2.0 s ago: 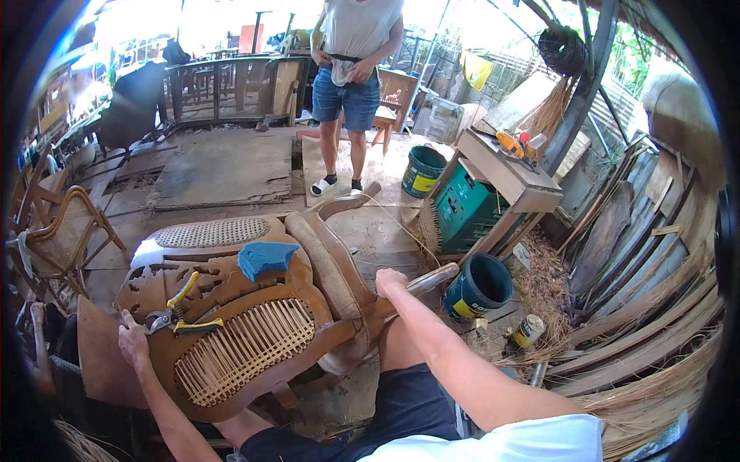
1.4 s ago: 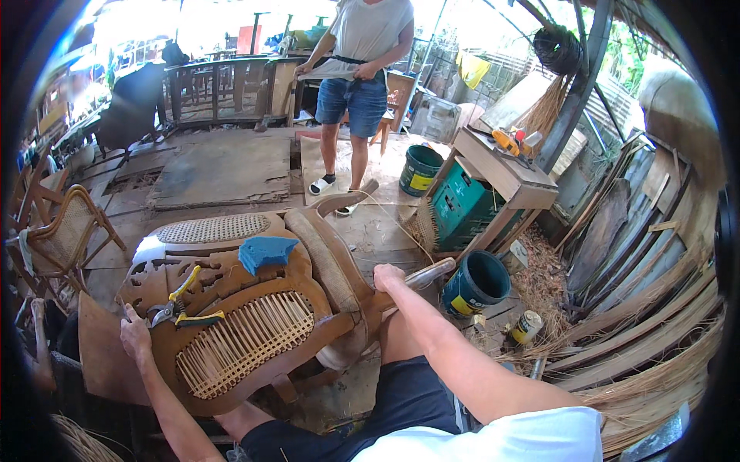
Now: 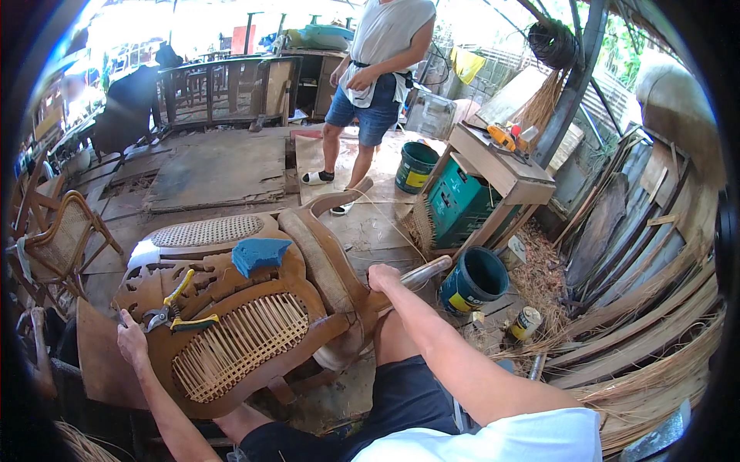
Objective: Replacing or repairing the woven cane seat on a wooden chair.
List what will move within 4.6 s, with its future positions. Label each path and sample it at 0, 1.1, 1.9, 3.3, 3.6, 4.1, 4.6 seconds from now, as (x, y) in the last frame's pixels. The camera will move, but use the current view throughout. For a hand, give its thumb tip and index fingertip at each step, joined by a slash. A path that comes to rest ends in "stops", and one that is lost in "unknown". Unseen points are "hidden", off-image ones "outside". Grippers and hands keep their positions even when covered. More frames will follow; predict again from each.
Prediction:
small metal knife: (123, 318) (121, 319) (120, 322) (173, 459) (287, 378) (281, 391) (314, 326)
long thin cane strand: (395, 229) (391, 232) (375, 259) (294, 340) (339, 328) (322, 367) (352, 303)
left hand: (121, 308)/(125, 328) (121, 309)/(124, 326) (123, 318)/(116, 324) (168, 439)/(169, 438) (308, 362)/(311, 363) (310, 378)/(306, 381) (309, 331)/(300, 322)
right hand: (375, 280)/(374, 278) (374, 280)/(373, 278) (386, 265)/(387, 265) (430, 187)/(437, 180) (328, 321)/(317, 301) (329, 364)/(324, 361) (368, 247)/(368, 244)

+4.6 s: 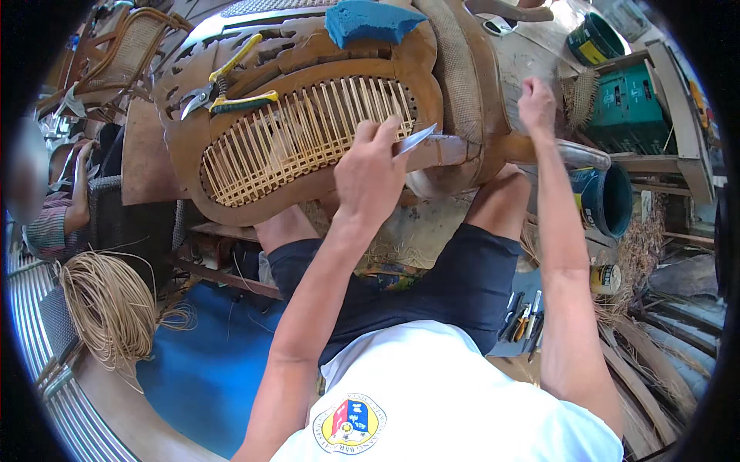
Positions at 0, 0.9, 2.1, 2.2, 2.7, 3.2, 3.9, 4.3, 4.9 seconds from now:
small metal knife: (410, 143) (398, 137) (363, 244) (372, 227) (418, 129) (390, 264) (358, 114) (381, 119) (382, 122)
long thin cane strand: (474, 135) hidden hidden hidden hidden hidden (410, 109) stops
left hand: (401, 147)/(394, 131) (391, 139)/(390, 128) (369, 248)/(360, 242) (368, 265)/(359, 252) (408, 136)/(402, 131) (391, 273)/(392, 272) (354, 117)/(349, 120) (376, 120)/(364, 128) (381, 122)/(374, 128)
right hand: (520, 80)/(521, 77) (506, 98)/(501, 92) (499, 98)/(494, 93) (509, 96)/(504, 89) (500, 100)/(495, 91) (508, 92)/(508, 88) (425, 109)/(424, 105) (422, 105)/(424, 104) (422, 103)/(424, 104)

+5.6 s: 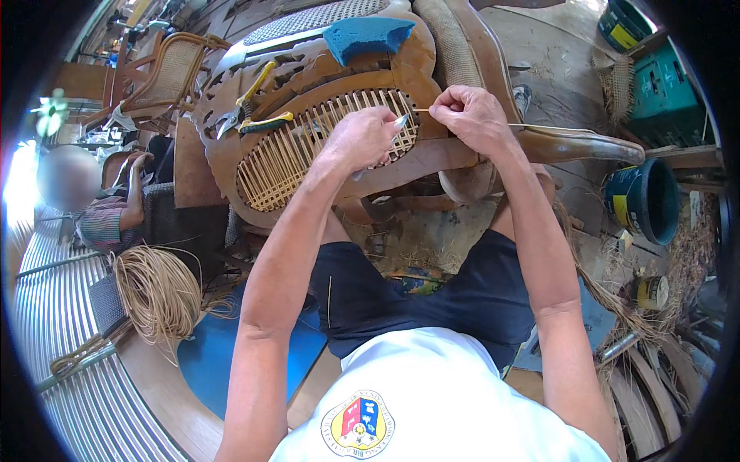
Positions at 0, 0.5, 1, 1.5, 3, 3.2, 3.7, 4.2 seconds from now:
small metal knife: (397, 124) (398, 116) (402, 116) (395, 116) (393, 122) (395, 120) (327, 169) (373, 124)
long thin cane strand: (427, 110) (426, 110) (422, 113) (492, 126) (489, 117) (487, 108) (406, 118) (409, 103)
left hand: (397, 127)/(392, 136) (398, 121)/(390, 118) (400, 122)/(389, 121) (394, 120)/(384, 120) (394, 123)/(378, 121) (396, 120)/(381, 125) (333, 162)/(316, 170) (365, 126)/(360, 124)
right hand: (436, 108)/(442, 109) (435, 110)/(437, 110) (427, 112)/(430, 113) (423, 117)/(427, 117) (421, 110)/(421, 109) (416, 110)/(418, 108) (457, 78)/(455, 62) (407, 102)/(408, 101)

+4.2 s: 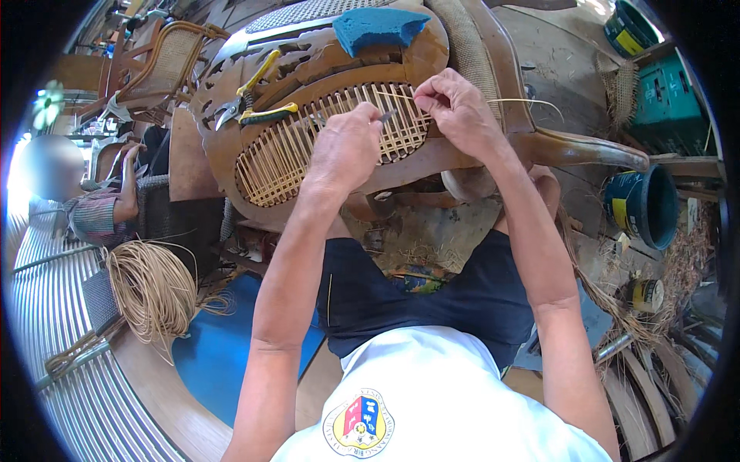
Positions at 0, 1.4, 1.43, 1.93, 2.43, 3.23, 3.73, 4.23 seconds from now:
long thin cane strand: (422, 98) (480, 100) (479, 101) (483, 100) (420, 116) (421, 115) (476, 99) (469, 102)
left hand: (376, 119)/(371, 117) (390, 117)/(379, 120) (387, 116)/(376, 120) (389, 118)/(373, 121) (388, 121)/(377, 122) (396, 115)/(384, 115) (394, 115)/(379, 113) (384, 118)/(369, 121)
right hand: (420, 97)/(421, 96) (426, 116)/(428, 113) (426, 117)/(428, 114) (424, 117)/(428, 114) (426, 117)/(431, 116) (428, 115)/(433, 112) (424, 115)/(425, 112) (411, 119)/(409, 116)

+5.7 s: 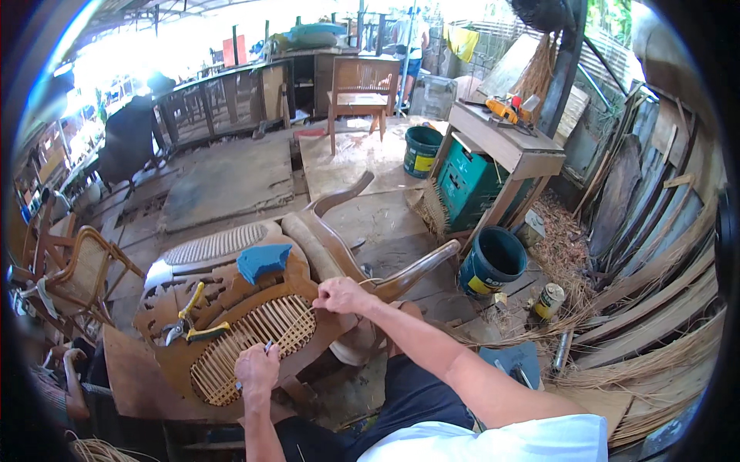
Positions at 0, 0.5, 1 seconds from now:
small metal knife: (267, 349) (223, 388) (203, 406)
long thin cane strand: (304, 314) (280, 331) (276, 337)
left hand: (274, 349)/(265, 356) (235, 375)/(230, 391) (211, 395)/(208, 401)
right hand: (313, 305)/(324, 301) (331, 289)/(340, 286) (351, 281)/(358, 279)

